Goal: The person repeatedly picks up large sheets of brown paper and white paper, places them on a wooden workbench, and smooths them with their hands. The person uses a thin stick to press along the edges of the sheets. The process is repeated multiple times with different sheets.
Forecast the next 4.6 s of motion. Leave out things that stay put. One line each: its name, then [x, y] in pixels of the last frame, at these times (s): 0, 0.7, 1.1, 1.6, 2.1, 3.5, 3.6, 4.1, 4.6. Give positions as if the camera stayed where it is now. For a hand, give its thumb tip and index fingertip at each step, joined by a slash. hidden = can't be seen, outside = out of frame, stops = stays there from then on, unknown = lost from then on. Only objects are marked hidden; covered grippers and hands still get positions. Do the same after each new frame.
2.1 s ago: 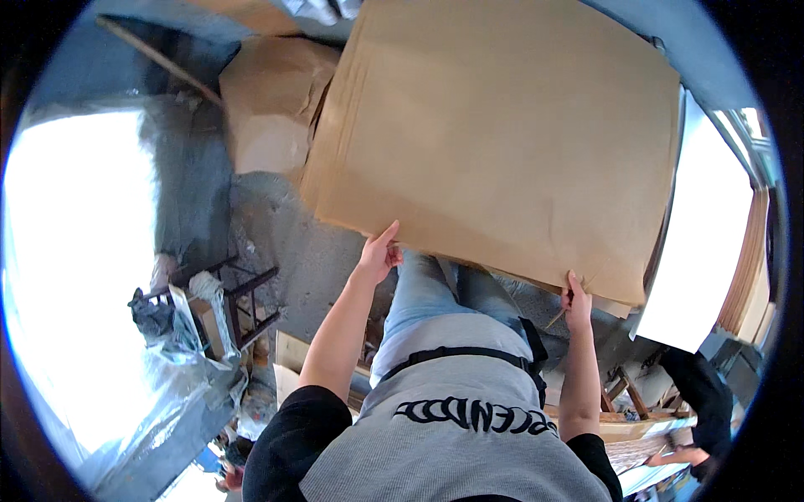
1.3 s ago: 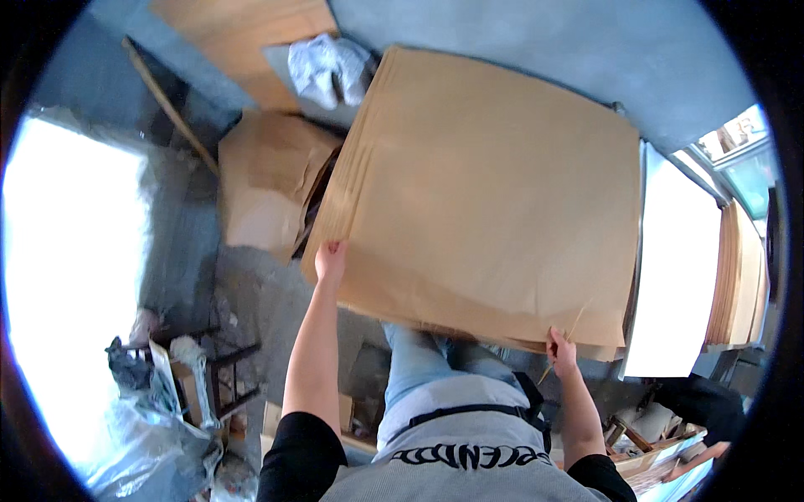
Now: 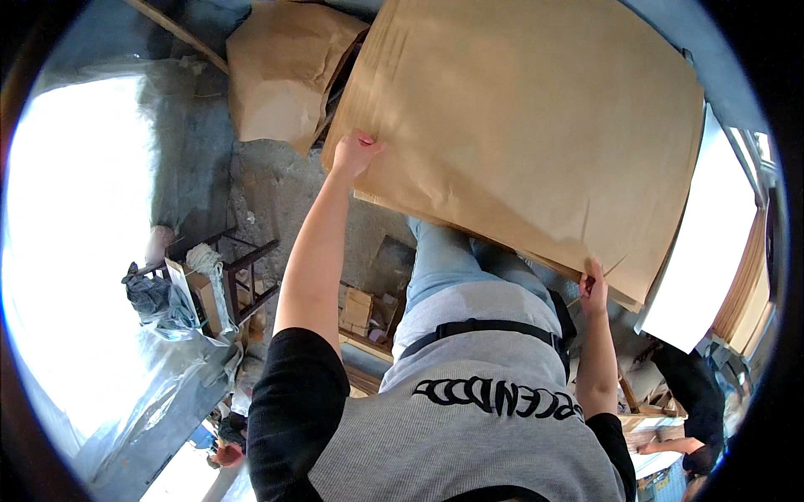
bunch of brown paper sheets: [528, 132] [529, 130] [545, 144] [559, 144] [577, 143] [553, 113] [554, 111] [407, 74] [676, 149]
large white paper sheet: [706, 238] [706, 238] [706, 238] [706, 238] [706, 238] [724, 257] [714, 254] [567, 134] [527, 111]
thin wooden stick: [595, 284] [584, 285] [583, 293] [583, 281] [583, 307] [682, 341] [676, 304] [458, 208] [570, 253]
left hand: [383, 148]/[371, 148] [348, 166]/[345, 168] [468, 232]/[475, 240] [438, 189]/[447, 195] [436, 184]/[438, 189] [448, 207]/[450, 215] [456, 209]/[459, 217] [449, 206]/[459, 196] [452, 214]/[462, 209]
right hand: [596, 262]/[589, 267] [592, 264]/[585, 270] [594, 263]/[588, 275] [583, 262]/[576, 271] [595, 286]/[585, 294] [699, 335]/[694, 334] [689, 296]/[683, 295] [442, 199]/[445, 200] [557, 247]/[551, 251]

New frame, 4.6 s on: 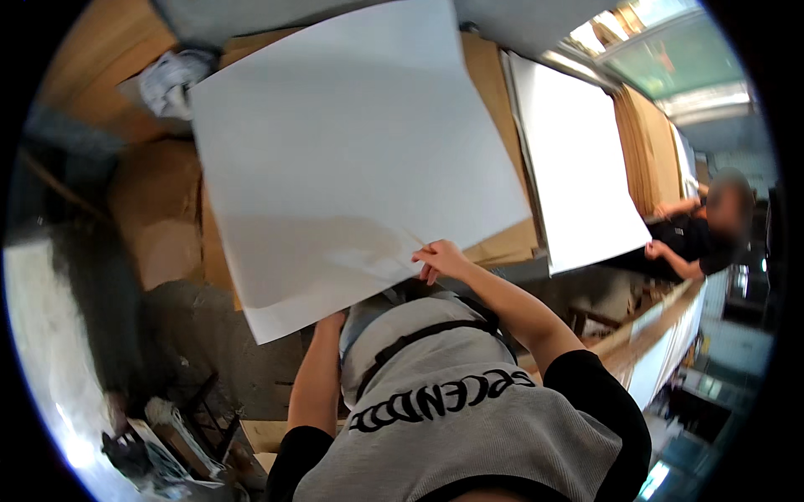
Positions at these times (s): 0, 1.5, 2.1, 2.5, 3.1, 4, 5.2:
bunch of brown paper sheets: [484, 113] [246, 218] [243, 217] [237, 198] [231, 180] [235, 184] [261, 166]
large white paper sheet: [352, 163] [390, 165] [392, 175] [390, 181] [384, 183] [377, 175] [379, 181]
thin wooden stick: [433, 254] [514, 269] [509, 280] [502, 283] [502, 282] [497, 267] [492, 269]
left hand: [324, 278]/[332, 270] [293, 291]/[299, 294] [279, 289]/[284, 292] [274, 293]/[280, 301] [258, 300]/[262, 306] [247, 302]/[251, 309] [253, 295]/[262, 301]
right hand: [418, 255]/[418, 261] [520, 243]/[520, 248] [512, 248]/[510, 254] [508, 253]/[509, 259] [496, 275]/[492, 287] [490, 265]/[485, 272] [483, 263]/[480, 278]

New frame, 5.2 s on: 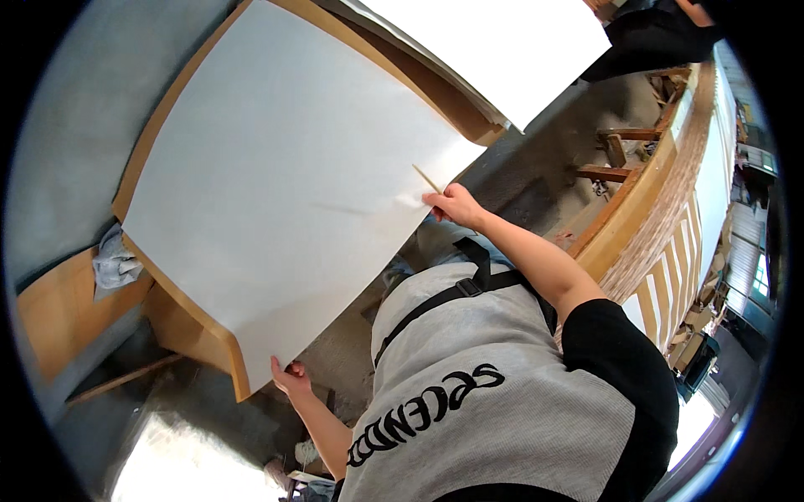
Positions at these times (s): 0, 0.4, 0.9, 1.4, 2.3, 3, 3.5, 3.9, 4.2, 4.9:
bunch of brown paper sheets: [182, 301] [169, 65] [312, 48] [733, 153] [690, 410] [622, 342] [623, 336] [622, 334] stops
large white paper sheet: [289, 188] [247, 157] outside [754, 343] [581, 438] [532, 378] [531, 377] [535, 374] stops
thin wooden stick: [442, 195] [439, 140] [636, 212] [655, 464] outside [406, 413] stops
left hand: [270, 358]/[280, 356] [131, 367]/[137, 348] unknown
right hand: [426, 197]/[436, 212] [417, 140]/[433, 157] [626, 186]/[622, 206] [682, 457]/[669, 463] outside [417, 413]/[419, 407] stops

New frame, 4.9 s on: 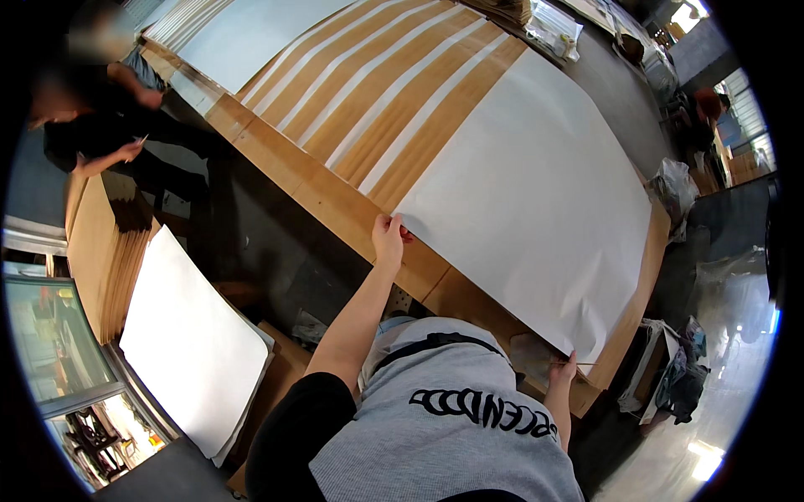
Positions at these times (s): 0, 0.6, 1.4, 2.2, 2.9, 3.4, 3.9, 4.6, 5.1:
bunch of brown paper sheets: [440, 123] [438, 111] [451, 102] stops
large white paper sheet: [528, 201] [529, 205] [533, 217] [531, 195] stops
thin wooden stick: [568, 363] [560, 363] [544, 364] [567, 249] [541, 162] [537, 161] [563, 135] [557, 137] [550, 104]
left hand: [398, 214]/[399, 222] [432, 230]/[418, 219] [459, 278]/[473, 268] [473, 275]/[466, 269] [500, 188]/[501, 166] [496, 170]/[495, 140] [494, 174]/[496, 143] [520, 117]/[519, 96] [521, 117]/[522, 96]
right hand: [576, 351]/[571, 347] [567, 353]/[566, 348] [553, 352]/[547, 354] [565, 241]/[564, 225] [527, 153]/[524, 136] [525, 149]/[522, 133] [552, 126]/[550, 111] [551, 124]/[551, 113] [530, 87]/[536, 77]

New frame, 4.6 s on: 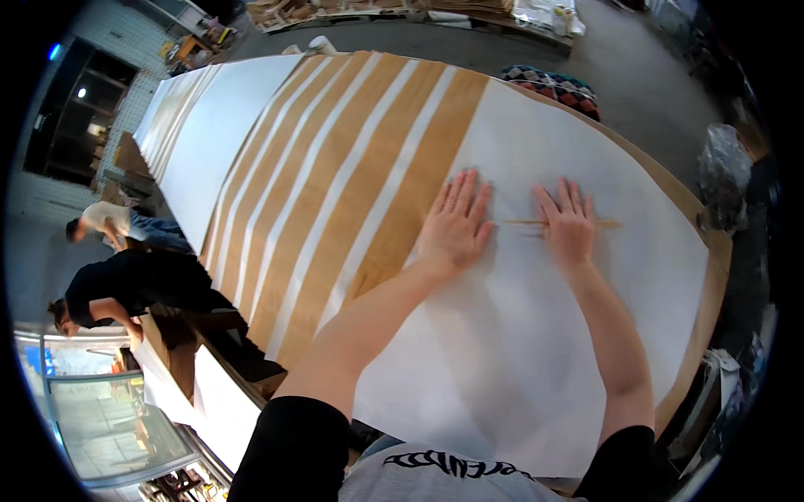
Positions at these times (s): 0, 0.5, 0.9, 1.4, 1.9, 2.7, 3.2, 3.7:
thin wooden stick: [559, 225] [544, 166] [547, 169] [592, 212] [638, 261] [553, 341] [554, 328] [581, 294]
left hand: [491, 222]/[485, 185] [490, 223]/[488, 186] [500, 233]/[503, 197] [504, 229]/[510, 193] [498, 226]/[502, 192] [496, 277]/[490, 233] [468, 361]/[456, 327] [424, 499]/[413, 490]
right hand: [548, 203]/[545, 185] [507, 150]/[513, 126] [513, 148]/[516, 124] [569, 186]/[577, 161] [628, 247]/[642, 231] [543, 322]/[555, 298] [540, 307]/[552, 285] [570, 299]/[571, 288]

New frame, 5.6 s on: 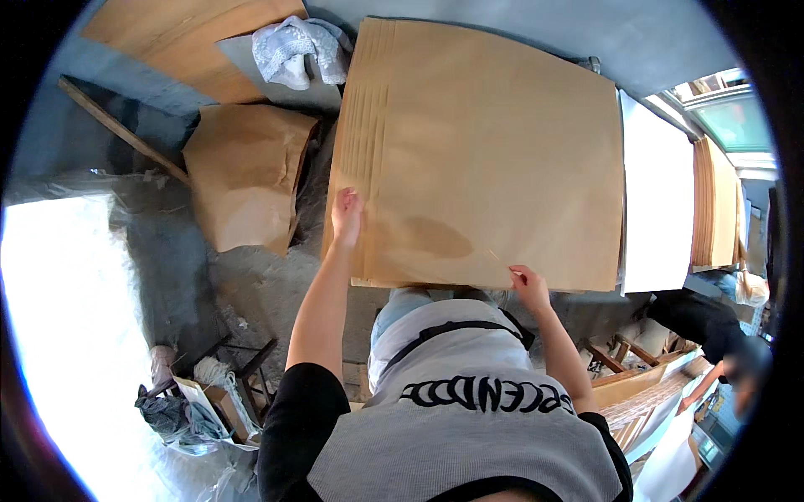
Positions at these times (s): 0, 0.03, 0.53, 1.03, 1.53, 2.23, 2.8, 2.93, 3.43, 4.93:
thin wooden stick: [513, 270] [516, 272] [498, 261] [428, 236] [485, 272] [593, 283] [579, 264] [545, 257] [501, 256] [637, 294]
bunch of brown paper sheets: [484, 157] [487, 159] [482, 179] [461, 189] [472, 174] [536, 218] [491, 220] [487, 218] [490, 190] [558, 195]
left hand: [359, 196]/[356, 191] [357, 196]/[354, 190] [369, 239]/[371, 245] [377, 246]/[376, 252] [418, 282]/[422, 270] [417, 279]/[424, 283] [425, 274]/[430, 279] [426, 273]/[431, 277] [426, 277]/[431, 281] [394, 282]/[401, 287]
right hand: [514, 275]/[514, 270] [517, 277]/[516, 272] [495, 262]/[491, 254] [413, 232]/[407, 225] [478, 271]/[487, 275] [589, 276]/[586, 271] [575, 261]/[570, 252] [544, 255]/[538, 247] [495, 257]/[494, 255] [633, 286]/[632, 288]

